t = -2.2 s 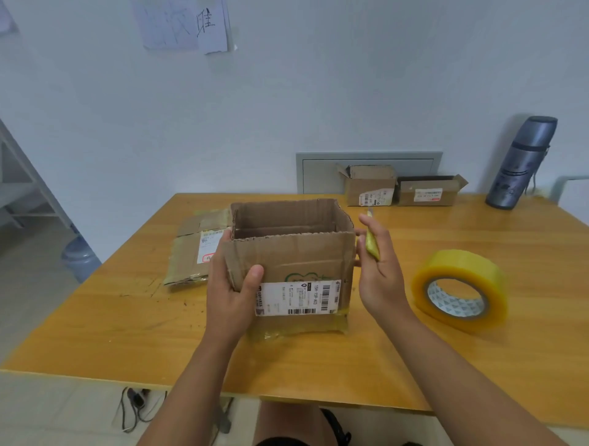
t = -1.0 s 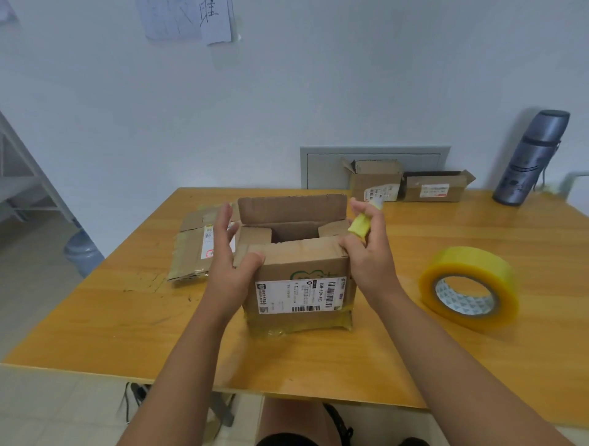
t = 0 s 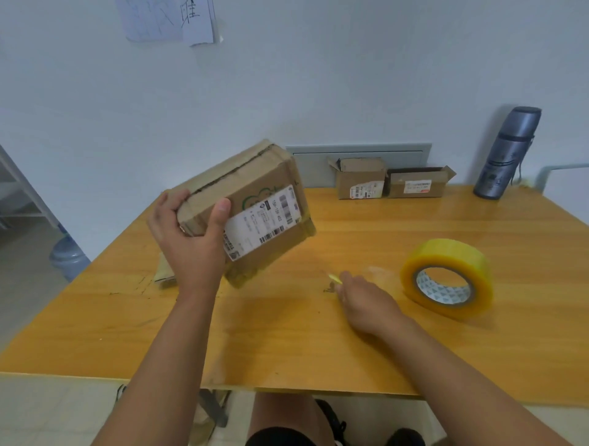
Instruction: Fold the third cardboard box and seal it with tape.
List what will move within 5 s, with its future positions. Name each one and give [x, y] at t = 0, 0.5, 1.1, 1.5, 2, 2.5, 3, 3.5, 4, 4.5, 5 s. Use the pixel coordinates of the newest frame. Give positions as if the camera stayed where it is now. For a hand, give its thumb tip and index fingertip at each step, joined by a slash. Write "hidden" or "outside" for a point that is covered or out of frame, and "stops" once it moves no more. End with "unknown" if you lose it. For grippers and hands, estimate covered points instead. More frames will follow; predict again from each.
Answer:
brown cardboard box with white barcode label and green print: [250, 213] [305, 217] [318, 222] [322, 220] [328, 222] stops
yellow utility knife: [336, 280] [331, 307] stops
roll of yellowish clear packing tape: [446, 279] [446, 279] [446, 281] [432, 208] [338, 142] [354, 158] stops
left hand: [223, 203]/[193, 192] [299, 204]/[274, 189] [306, 208]/[286, 193] [309, 205]/[290, 187] [314, 208]/[298, 187] [305, 198]/[303, 187] [302, 160]/[321, 167] [312, 185]/[318, 186] [284, 174]/[280, 179] [273, 180]/[276, 173] [301, 164]/[314, 162]
right hand: [337, 285]/[342, 286] [364, 253]/[370, 240] [397, 265]/[417, 246] [381, 195]/[389, 169] [319, 119]/[337, 114] [364, 159]/[377, 132] [366, 153]/[377, 126] stops

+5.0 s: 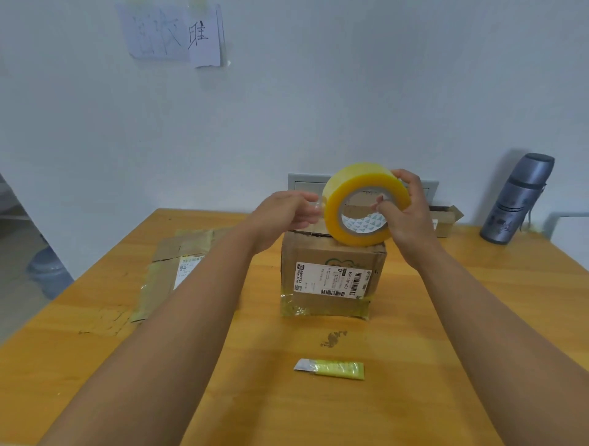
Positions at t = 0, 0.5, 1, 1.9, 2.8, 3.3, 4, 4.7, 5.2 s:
roll of yellowish clear packing tape: [365, 205] [364, 206] [361, 206] [378, 201] [371, 207] [372, 208] [367, 205] [404, 207] [408, 208]
left hand: [305, 205]/[320, 202] [307, 211]/[312, 222] [293, 206]/[298, 217] [272, 203]/[270, 196] [274, 221]/[272, 226] [282, 230]/[273, 229] [327, 233]/[318, 223] [340, 246]/[316, 228] [359, 251]/[324, 228]
right hand: [378, 197]/[389, 171] [378, 198]/[386, 172] [375, 199]/[384, 171] [386, 187]/[400, 165] [384, 208]/[394, 203] [383, 215]/[395, 205] [374, 213]/[392, 207] [402, 219]/[429, 203] [412, 224]/[419, 214]

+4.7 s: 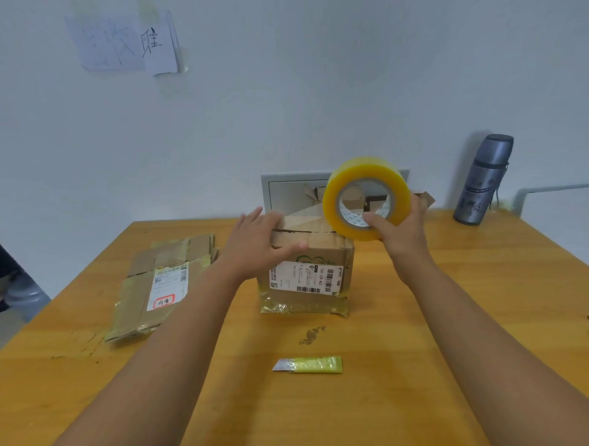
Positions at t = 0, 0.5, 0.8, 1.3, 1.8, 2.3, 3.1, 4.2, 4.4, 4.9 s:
brown cardboard box with white barcode label and green print: [306, 269] [307, 266] [308, 266] [309, 266] [305, 266] [297, 259] [300, 257] [296, 257] [296, 256] [292, 246]
roll of yellowish clear packing tape: [366, 199] [370, 199] [390, 212] [391, 217] [389, 223] [377, 227] [382, 247] [385, 286] [381, 285] [372, 286]
left hand: [305, 243]/[285, 227] [325, 247]/[293, 226] [324, 246]/[300, 206] [320, 243]/[306, 216] [328, 244]/[301, 233] [341, 252]/[314, 235] [340, 245]/[332, 227] [337, 231]/[326, 232] [337, 225]/[329, 233] [335, 224]/[327, 213]
right hand: [365, 211]/[389, 193] [376, 214]/[382, 204] [399, 220]/[404, 211] [400, 225]/[410, 211] [395, 236]/[407, 218] [382, 240]/[398, 229] [391, 259]/[402, 255] [395, 298]/[424, 262] [390, 292]/[419, 256] [373, 301]/[411, 255]

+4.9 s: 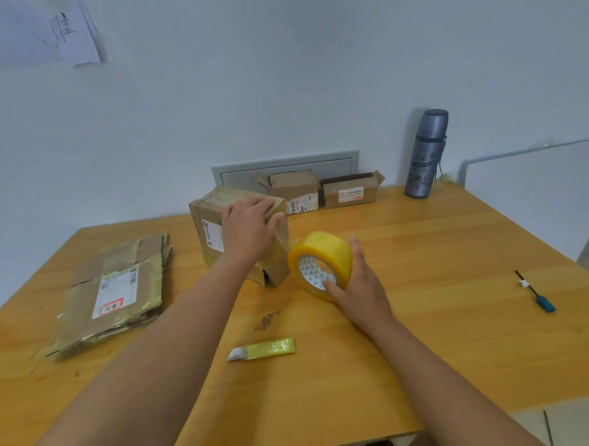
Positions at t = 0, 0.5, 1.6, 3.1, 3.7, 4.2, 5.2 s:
brown cardboard box with white barcode label and green print: [239, 235] [235, 234] [221, 232] [226, 225] stops
yellow utility knife: [261, 349] [261, 349] [261, 349] [287, 206] [285, 250] [300, 265] [282, 219]
roll of yellowish clear packing tape: [320, 266] [339, 266] [367, 270] [367, 270] [288, 288] [307, 315] [306, 314]
left hand: [280, 209]/[273, 199] [269, 209]/[256, 204] [255, 218]/[235, 203] [250, 212]/[239, 198] [253, 215]/[241, 198] [251, 216]/[239, 199] [247, 220]/[239, 204]
right hand: [322, 280]/[354, 232] [350, 278]/[372, 241] [315, 290]/[310, 259] [291, 211]/[281, 193] [263, 292]/[274, 253] [280, 299]/[289, 265] [284, 214]/[282, 217]

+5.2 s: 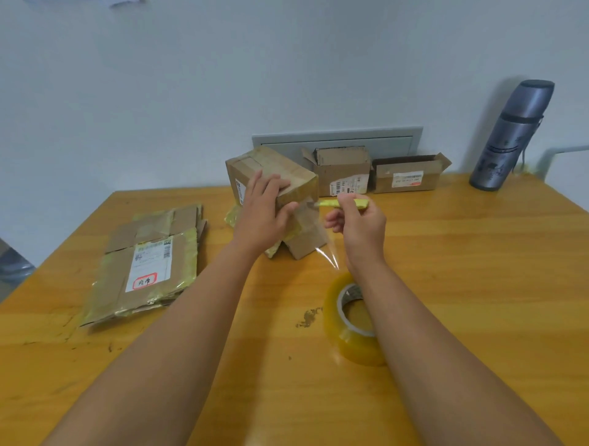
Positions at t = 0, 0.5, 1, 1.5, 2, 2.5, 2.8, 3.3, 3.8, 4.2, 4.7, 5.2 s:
brown cardboard box with white barcode label and green print: [274, 201] [273, 201] [273, 201] [273, 201] [270, 201] [271, 200] [262, 194] [253, 195] [243, 199] [231, 217] [227, 270] [235, 268]
yellow utility knife: [339, 203] [323, 207] [324, 204] [350, 209] [330, 207] [331, 206] [337, 205] [334, 206] [324, 190] [312, 187] [296, 223] [296, 217]
left hand: [294, 200]/[286, 181] [292, 199]/[286, 178] [291, 198]/[285, 178] [290, 199]/[285, 178] [290, 198]/[284, 177] [297, 195]/[284, 178] [290, 185]/[277, 173] [279, 193]/[264, 171] [261, 205]/[248, 181] [248, 228]/[238, 197] [240, 277]/[230, 241] [246, 269]/[240, 240]
right hand: [341, 198]/[338, 201] [317, 208]/[321, 203] [319, 205]/[325, 200] [342, 207]/[341, 203] [295, 224]/[321, 202] [318, 216]/[321, 202] [323, 214]/[326, 201] [311, 215]/[324, 201] [291, 219]/[312, 194] [285, 197]/[286, 192] [249, 273]/[254, 229] [254, 267]/[262, 240]

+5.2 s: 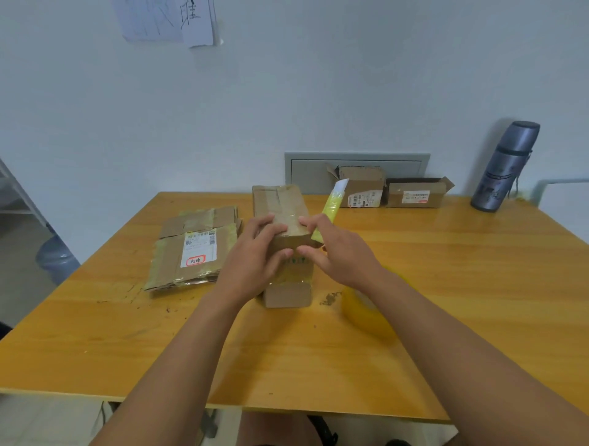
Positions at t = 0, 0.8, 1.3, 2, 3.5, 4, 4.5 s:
brown cardboard box with white barcode label and green print: [283, 244] [273, 229] [284, 236] [297, 228] stops
yellow utility knife: [330, 210] [311, 341] stops
roll of yellowish clear packing tape: [377, 303] [377, 303] [376, 293] [404, 248] [359, 188] [369, 203] [374, 201]
left hand: [288, 249]/[284, 227] [273, 224]/[265, 200] [287, 235]/[280, 215] [303, 227]/[293, 202] [244, 202]/[250, 205] [256, 198]/[257, 205] [267, 207]/[267, 214]
right hand: [296, 246]/[303, 226] [319, 345]/[327, 325] [347, 305]/[362, 296] [406, 217]/[412, 236] [366, 168]/[369, 147] [382, 186]/[377, 168] [370, 171]/[376, 170]

